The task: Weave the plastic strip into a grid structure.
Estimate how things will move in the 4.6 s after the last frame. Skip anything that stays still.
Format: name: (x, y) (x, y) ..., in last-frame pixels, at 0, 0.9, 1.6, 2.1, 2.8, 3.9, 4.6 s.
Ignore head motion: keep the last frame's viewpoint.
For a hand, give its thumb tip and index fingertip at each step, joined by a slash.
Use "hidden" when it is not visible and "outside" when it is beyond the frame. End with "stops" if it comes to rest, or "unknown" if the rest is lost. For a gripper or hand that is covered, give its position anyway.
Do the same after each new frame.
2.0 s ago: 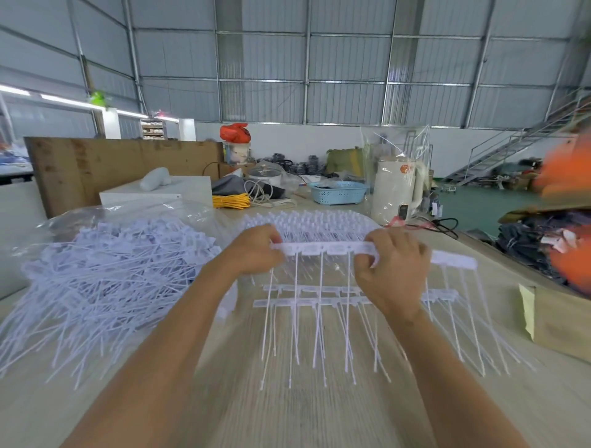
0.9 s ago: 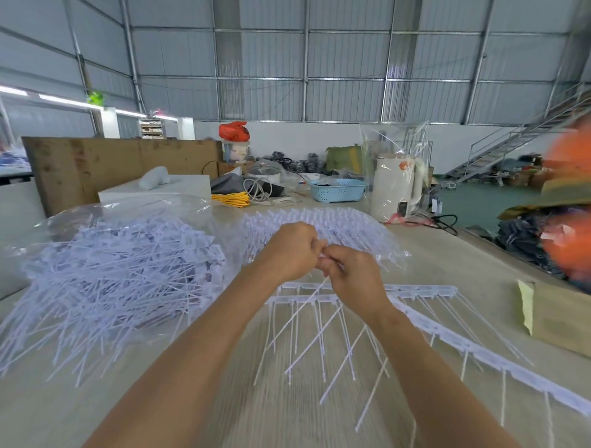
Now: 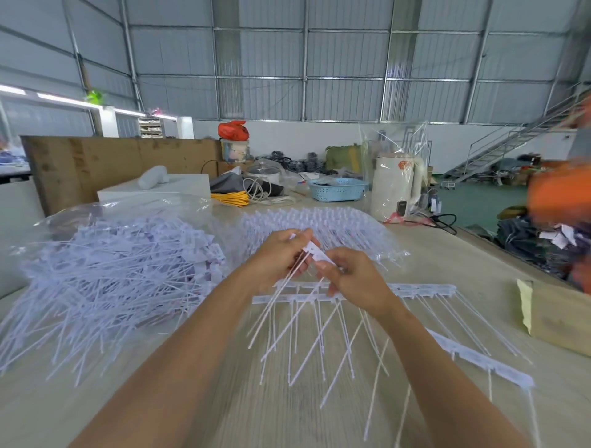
white plastic strip of seal ties: (429, 335) (399, 286) (422, 331) (424, 329) (416, 310) (405, 309) (379, 306)
small bunch of white seal ties: (294, 263) (295, 247) (310, 247) (303, 238) (331, 178) (233, 172) hidden
left hand: (311, 231)/(318, 247) (310, 260)/(305, 263) (340, 229)/(344, 250) (325, 234)/(322, 245) (354, 182)/(343, 174) (269, 202)/(251, 178) (315, 246)/(320, 259)
right hand: (316, 263)/(316, 262) (305, 276)/(309, 286) (319, 255)/(316, 236) (314, 256)/(322, 269) (327, 266)/(337, 273) (310, 261)/(314, 255) (316, 268)/(321, 278)

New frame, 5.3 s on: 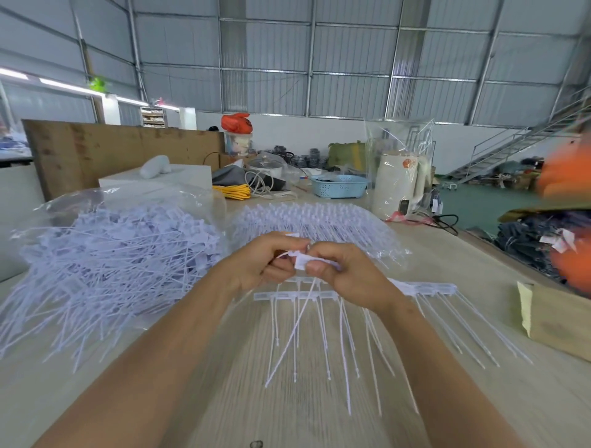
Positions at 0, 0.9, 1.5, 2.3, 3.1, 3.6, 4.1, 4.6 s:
white plastic strip of seal ties: (360, 277) (354, 282) (368, 287) (345, 270) (351, 271) (353, 262) (360, 264) (354, 261)
small bunch of white seal ties: (284, 255) (302, 240) (294, 261) (293, 240) (308, 254) (301, 236) (218, 183) hidden
left hand: (309, 243)/(297, 252) (320, 235)/(321, 247) (313, 270)/(303, 276) (311, 227)/(315, 242) (332, 250)/(325, 263) (328, 238)/(317, 247) (241, 195)/(218, 193) (202, 218)/(183, 215)
right hand: (305, 262)/(300, 266) (317, 260)/(320, 268) (315, 284)/(314, 290) (315, 260)/(322, 252) (326, 263)/(319, 262) (334, 254)/(335, 266) (340, 250)/(357, 265) (336, 250)/(349, 266)

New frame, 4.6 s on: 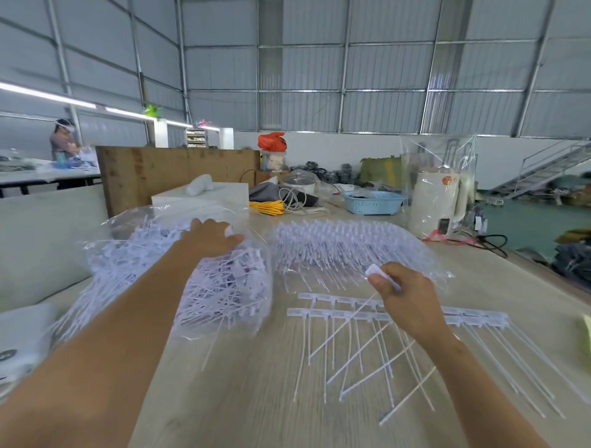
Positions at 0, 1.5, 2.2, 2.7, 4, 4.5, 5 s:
white plastic strip of seal ties: (392, 285) (380, 292) (371, 302) (380, 275) (387, 274) (383, 279) (374, 278)
small bunch of white seal ties: hidden hidden (349, 274) (341, 301) (330, 256) (350, 264) (352, 266)
left hand: (242, 234)/(224, 231) (365, 266)/(365, 282) (360, 284)/(353, 291) (375, 250)/(385, 282) (345, 247)/(351, 256) (372, 256)/(367, 271) (374, 258)/(366, 279)
right hand: (373, 272)/(388, 289) (366, 285)/(365, 299) (364, 300)/(371, 313) (362, 274)/(357, 265) (386, 282)/(372, 278) (364, 275)/(371, 273) (369, 277)/(363, 282)

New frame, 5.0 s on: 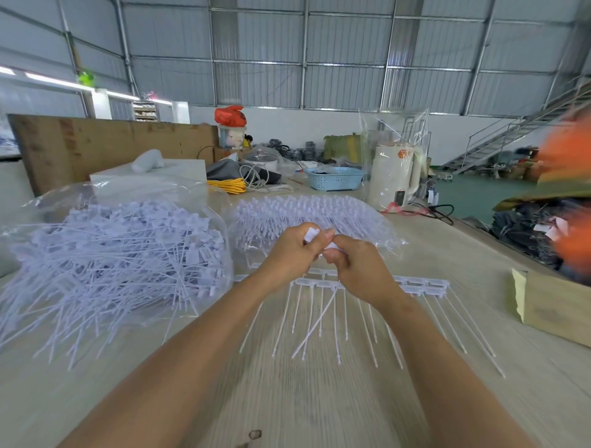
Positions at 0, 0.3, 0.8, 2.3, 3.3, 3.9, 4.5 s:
white plastic strip of seal ties: (332, 247) (330, 254) (343, 255) hidden hidden hidden hidden
small bunch of white seal ties: (310, 236) (314, 244) (321, 232) (323, 244) (358, 225) (130, 206) hidden
left hand: (332, 228)/(324, 248) (329, 238)/(325, 257) (316, 200)/(336, 230) (354, 234)/(348, 228) (339, 240)/(335, 249) (148, 221)/(153, 224) (156, 215)/(151, 211)
right hand: (327, 247)/(322, 252) (331, 256)/(322, 257) (338, 229)/(332, 246) (329, 222)/(324, 230) (361, 208)/(353, 219) (347, 239)/(344, 240) (342, 257)/(342, 255)

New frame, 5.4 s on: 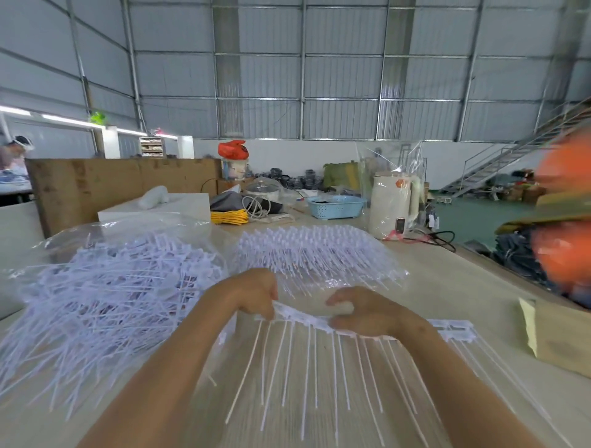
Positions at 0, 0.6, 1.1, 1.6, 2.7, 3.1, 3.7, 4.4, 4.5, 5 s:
white plastic strip of seal ties: (356, 329) (400, 343) (401, 348) (389, 314) (401, 357) (402, 357) (414, 366) (410, 367) (410, 363) (408, 349)
small bunch of white seal ties: hidden hidden hidden hidden hidden (274, 255) (296, 273) (285, 279) (286, 281) (268, 275)
left hand: (272, 315)/(271, 310) (310, 277)/(312, 286) (299, 277)/(314, 304) (282, 313)/(286, 316) (312, 272)/(302, 294) (293, 245)/(300, 264) (318, 271)/(318, 288) (304, 273)/(299, 293) (305, 276)/(298, 297) (280, 246)/(281, 268)
right hand: (326, 319)/(323, 302) (312, 298)/(308, 304) (307, 294)/(306, 305) (301, 292)/(305, 293) (305, 301)/(305, 307) (308, 275)/(316, 289) (299, 289)/(307, 283) (300, 294)/(304, 305) (299, 297)/(301, 304) (314, 278)/(321, 293)

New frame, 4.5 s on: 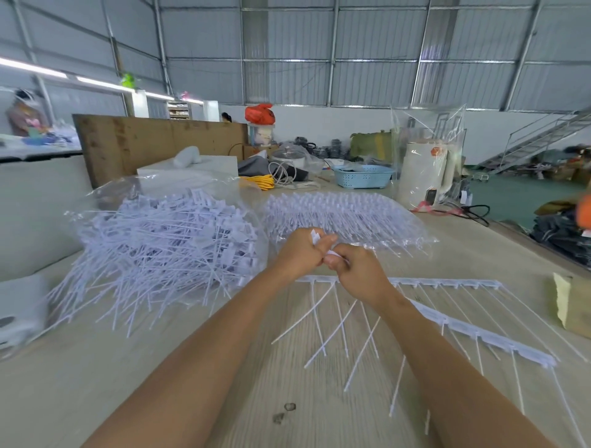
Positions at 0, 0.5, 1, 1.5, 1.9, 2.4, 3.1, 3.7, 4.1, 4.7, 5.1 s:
white plastic strip of seal ties: (434, 316) (435, 301) (425, 317) (426, 310) (421, 306) (428, 305) (430, 275) (407, 299) (374, 295) (431, 301) (408, 247)
small bunch of white seal ties: (315, 237) (299, 229) (324, 258) (316, 237) (317, 239) (317, 240) (301, 228) (197, 212) hidden hidden hidden
left hand: (333, 234)/(326, 253) (311, 203)/(312, 223) (332, 221)/(348, 248) (337, 231)/(337, 245) (336, 235)/(331, 248) (336, 233)/(332, 249) (328, 226)/(310, 238) (191, 216)/(199, 211) (193, 205)/(195, 187) (213, 212)/(205, 197) (305, 179)/(301, 186)
right hand: (326, 254)/(328, 261) (343, 236)/(349, 249) (328, 240)/(327, 241) (334, 247)/(329, 252) (334, 251)/(339, 265) (333, 250)/(334, 261) (354, 254)/(358, 264) (329, 278)/(330, 281) (319, 295)/(322, 285) (334, 263)/(348, 273) (335, 218)/(330, 225)

